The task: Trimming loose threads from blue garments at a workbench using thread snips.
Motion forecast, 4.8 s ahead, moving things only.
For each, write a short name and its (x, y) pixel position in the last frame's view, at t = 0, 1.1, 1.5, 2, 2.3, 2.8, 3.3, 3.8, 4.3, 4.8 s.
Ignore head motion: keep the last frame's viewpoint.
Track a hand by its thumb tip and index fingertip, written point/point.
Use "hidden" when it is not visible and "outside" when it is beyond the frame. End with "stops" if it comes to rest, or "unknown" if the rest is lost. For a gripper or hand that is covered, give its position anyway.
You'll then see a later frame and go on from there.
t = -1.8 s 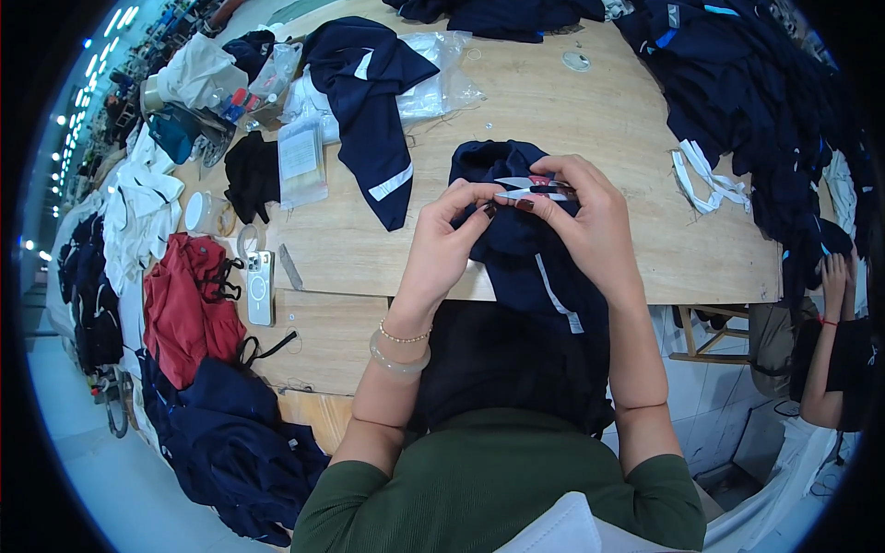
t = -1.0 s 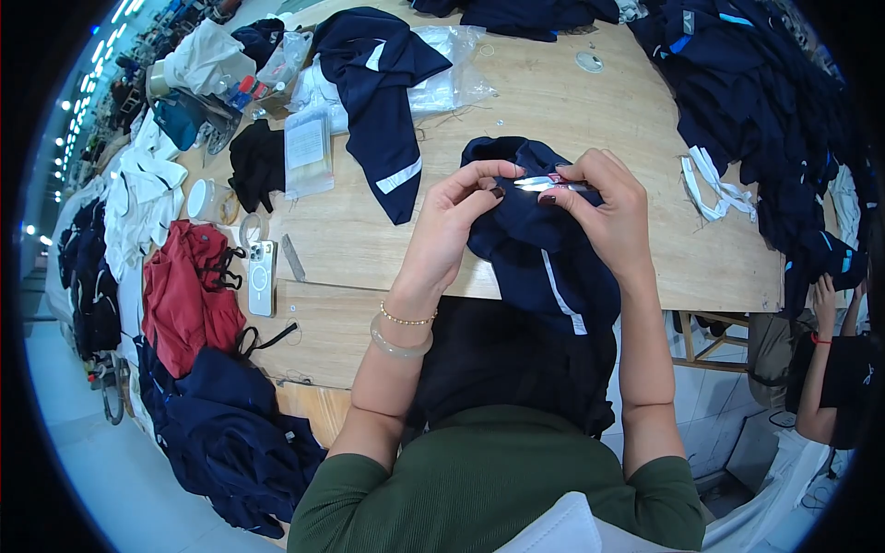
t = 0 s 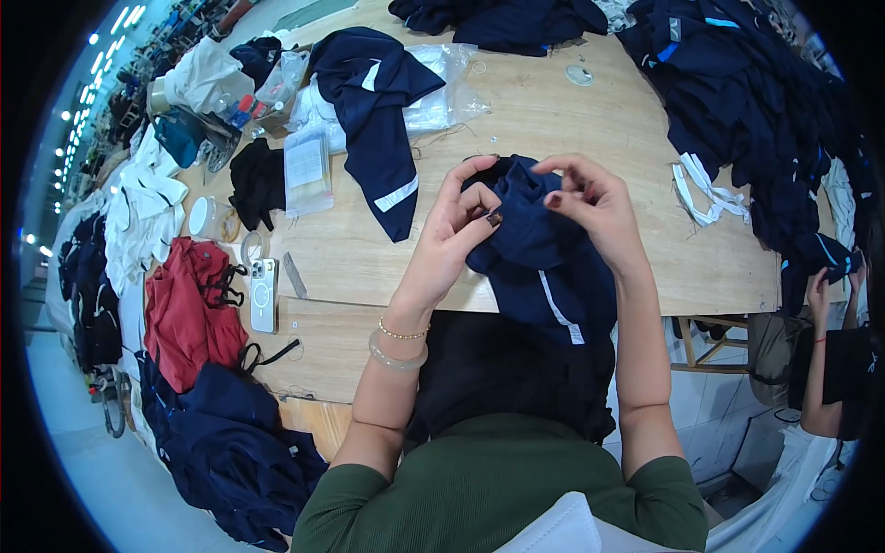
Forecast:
navy blue garment with white stripe: (536, 246) (571, 277) (587, 310) (615, 207) (641, 194) (550, 225) (543, 232) stops
red-handled thread snips: hidden (566, 183) (614, 153) (747, 52) (802, 108) (629, 253) (617, 216) (613, 223) stops
left hand: (496, 223)/(493, 163) (505, 229)/(504, 232) (519, 187)/(519, 176) (386, 84)/(411, 59) (337, 70)/(422, 3) (495, 251)/(503, 223) (528, 260)/(525, 216) (499, 205)/(505, 210) (518, 218)/(517, 213) (510, 210)/(505, 204)
right hand: (544, 202)/(539, 180) (561, 178)/(566, 193) (567, 180)/(532, 166) (710, 54)/(697, 63) (759, 94)/(739, 84) (624, 257)/(612, 235) (590, 217)/(577, 212) (588, 223)/(573, 219) stops

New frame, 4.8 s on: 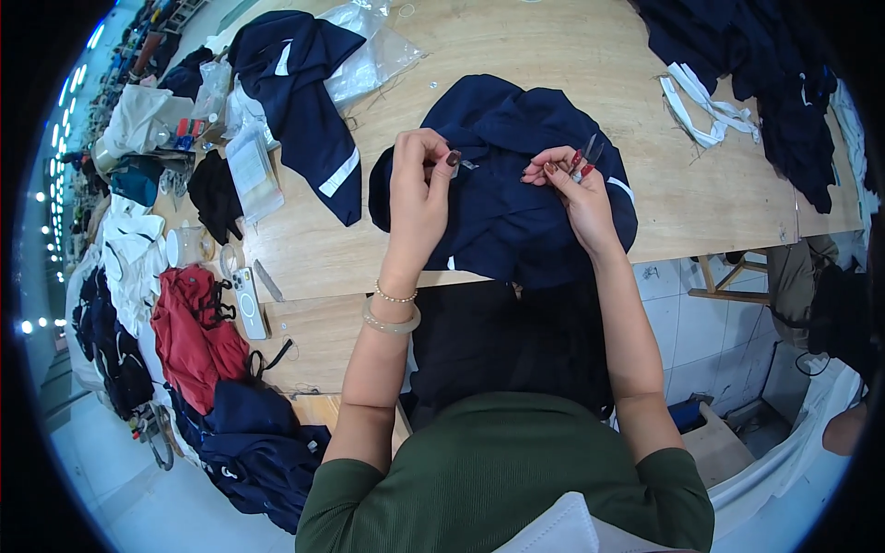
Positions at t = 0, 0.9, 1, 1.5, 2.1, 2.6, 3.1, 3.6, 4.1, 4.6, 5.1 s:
red-handled thread snips: (582, 160) (582, 160) (581, 159) (585, 158) (513, 185) (581, 158) (567, 149) (536, 190) (523, 202) (568, 164) (583, 172)
left hand: (456, 164)/(447, 160) (493, 171)/(482, 165) (486, 164)/(472, 158) (466, 179)/(454, 166) (496, 222)/(488, 182) (494, 220)/(488, 178) (491, 218)/(486, 179) (492, 218)/(487, 178) (502, 223)/(488, 181) (503, 223)/(485, 188) (505, 226)/(492, 192)
right hand: (550, 163)/(535, 161) (549, 162)/(534, 160) (549, 162)/(534, 161) (549, 161)/(535, 161) (497, 195)/(513, 191) (540, 171)/(543, 178) (535, 173)/(535, 177) (522, 187)/(527, 184) (519, 201)/(528, 197) (538, 181)/(529, 192) (554, 185)/(539, 193)

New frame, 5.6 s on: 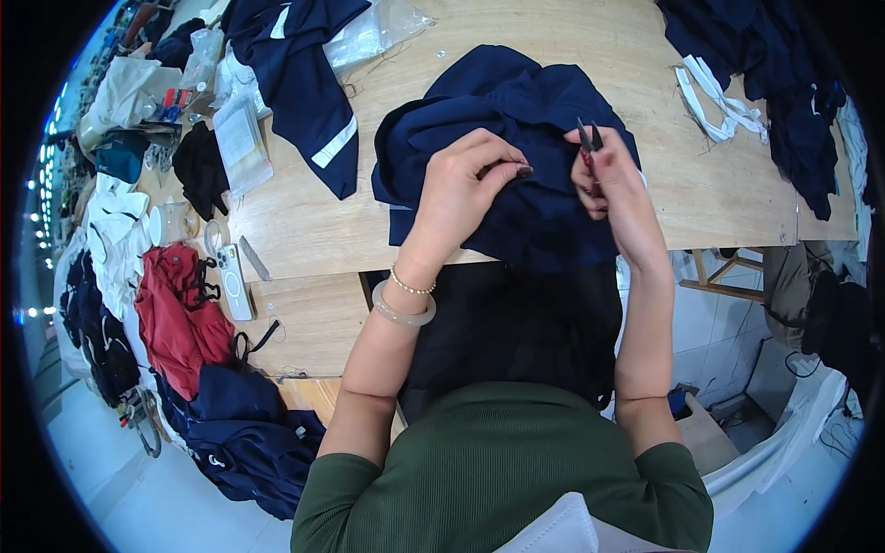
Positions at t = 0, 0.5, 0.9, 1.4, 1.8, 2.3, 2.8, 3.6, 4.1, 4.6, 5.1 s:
red-handled thread snips: (590, 152) (575, 177) (563, 175) (561, 178) (581, 170) (556, 163) (578, 152) (532, 185) (572, 178) (635, 146) (545, 207)
left hand: (517, 168)/(518, 158) (519, 159)/(520, 156) (521, 160)/(521, 156) (522, 164)/(521, 157) (515, 149)/(516, 152) (519, 147)/(517, 150) (511, 140)/(508, 142) (486, 176)/(503, 199) (496, 176)/(514, 184) stops
right hand: (591, 147)/(571, 155) (570, 185)/(583, 176) (561, 184)/(572, 170) (556, 185)/(571, 174) (574, 178)/(587, 168) (553, 175)/(568, 161) (573, 166)/(587, 156) (533, 178)/(532, 167) (544, 179)/(552, 161) (590, 146)/(579, 153) (538, 186)/(533, 174)

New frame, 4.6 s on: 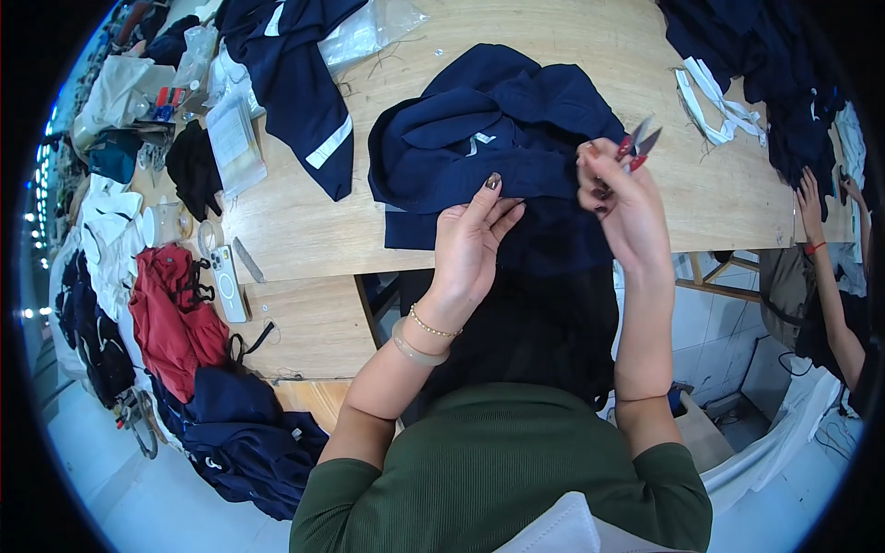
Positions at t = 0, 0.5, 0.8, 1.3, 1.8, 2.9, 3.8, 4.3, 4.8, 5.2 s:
red-handled thread snips: (635, 149) (542, 210) (653, 142) (578, 135) (548, 127) (556, 162) (553, 159) (559, 157) (550, 159) (561, 158)
left hand: (490, 179)/(507, 188) (490, 181)/(511, 187) (489, 182)/(512, 184) (477, 188)/(500, 192) (510, 157)/(508, 145) unknown
right hand: (589, 148)/(577, 156) (535, 189)/(530, 177) (622, 138)/(618, 140) (547, 149)/(546, 164) (523, 142)/(527, 155) (549, 170)/(568, 159) (548, 167)/(563, 157) (555, 164)/(570, 157) (546, 167)/(559, 159) (555, 168)/(568, 157)

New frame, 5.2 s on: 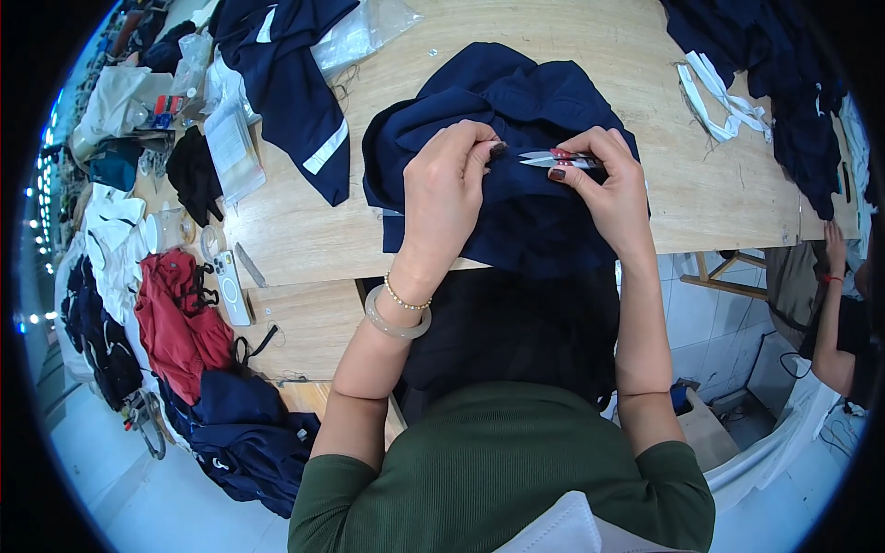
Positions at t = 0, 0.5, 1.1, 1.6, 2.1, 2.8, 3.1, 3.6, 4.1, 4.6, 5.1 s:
navy blue garment with white stripe: (507, 149) (507, 149) (506, 149) (505, 154) (505, 154) (505, 155) (511, 150) (524, 159) (506, 157) (487, 150) (483, 150)
red-handled thread snips: (560, 159) (548, 161) (540, 162) (551, 156) (586, 149) (578, 156) (531, 159) (482, 167) (646, 135) (563, 178) (561, 169)
left hand: (488, 143)/(488, 143) (484, 140)/(487, 140) (484, 139)/(487, 139) (463, 124)/(471, 127) (438, 116)/(437, 94) (465, 148)/(472, 147) (466, 210)/(483, 206) (447, 187)/(465, 180) (463, 178)/(482, 176) (459, 164)/(486, 166) (462, 162)/(492, 165)
right hand: (554, 169)/(567, 158) (543, 169)/(555, 161) (534, 173)/(550, 159) (547, 165)/(560, 154) (574, 152)/(584, 145) (567, 164)/(576, 150) (511, 176)/(529, 155) (503, 175)/(502, 173) (632, 136)/(631, 130) (549, 194)/(570, 168) (548, 184)/(569, 160)

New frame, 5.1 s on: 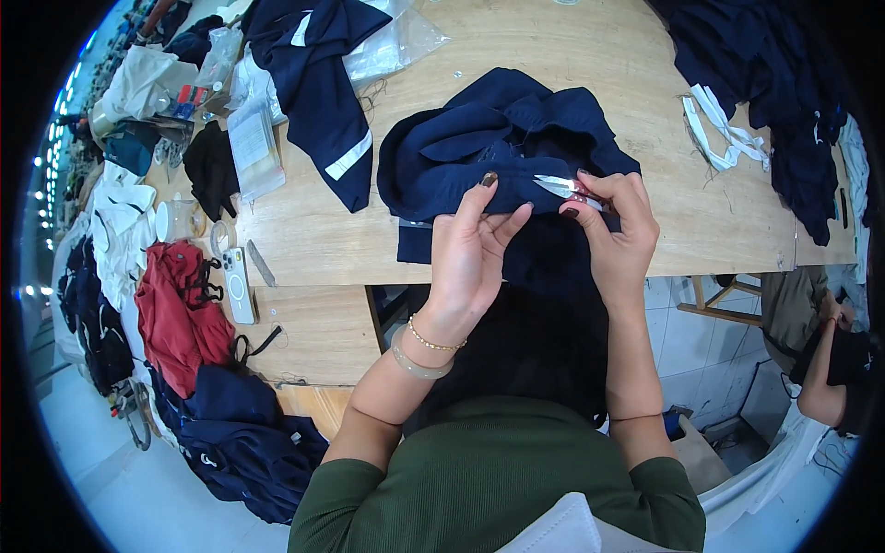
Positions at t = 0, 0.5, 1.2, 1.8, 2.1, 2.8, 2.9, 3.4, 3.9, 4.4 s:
red-handled thread snips: (573, 191) (570, 191) (567, 183) (588, 184) (571, 187) (572, 172) (586, 174) (580, 181) (573, 186) (571, 186)
left hand: (483, 178)/(510, 184) (486, 182)/(510, 183) (490, 181)/(505, 175) (495, 169)/(502, 165) stops
right hand: (560, 204)/(581, 183) (559, 202)/(578, 182) (560, 194)/(579, 172) (577, 192)/(591, 174) (562, 199)/(583, 175) (565, 184)/(578, 166) (576, 184)/(589, 166) (565, 194)/(584, 173) stops

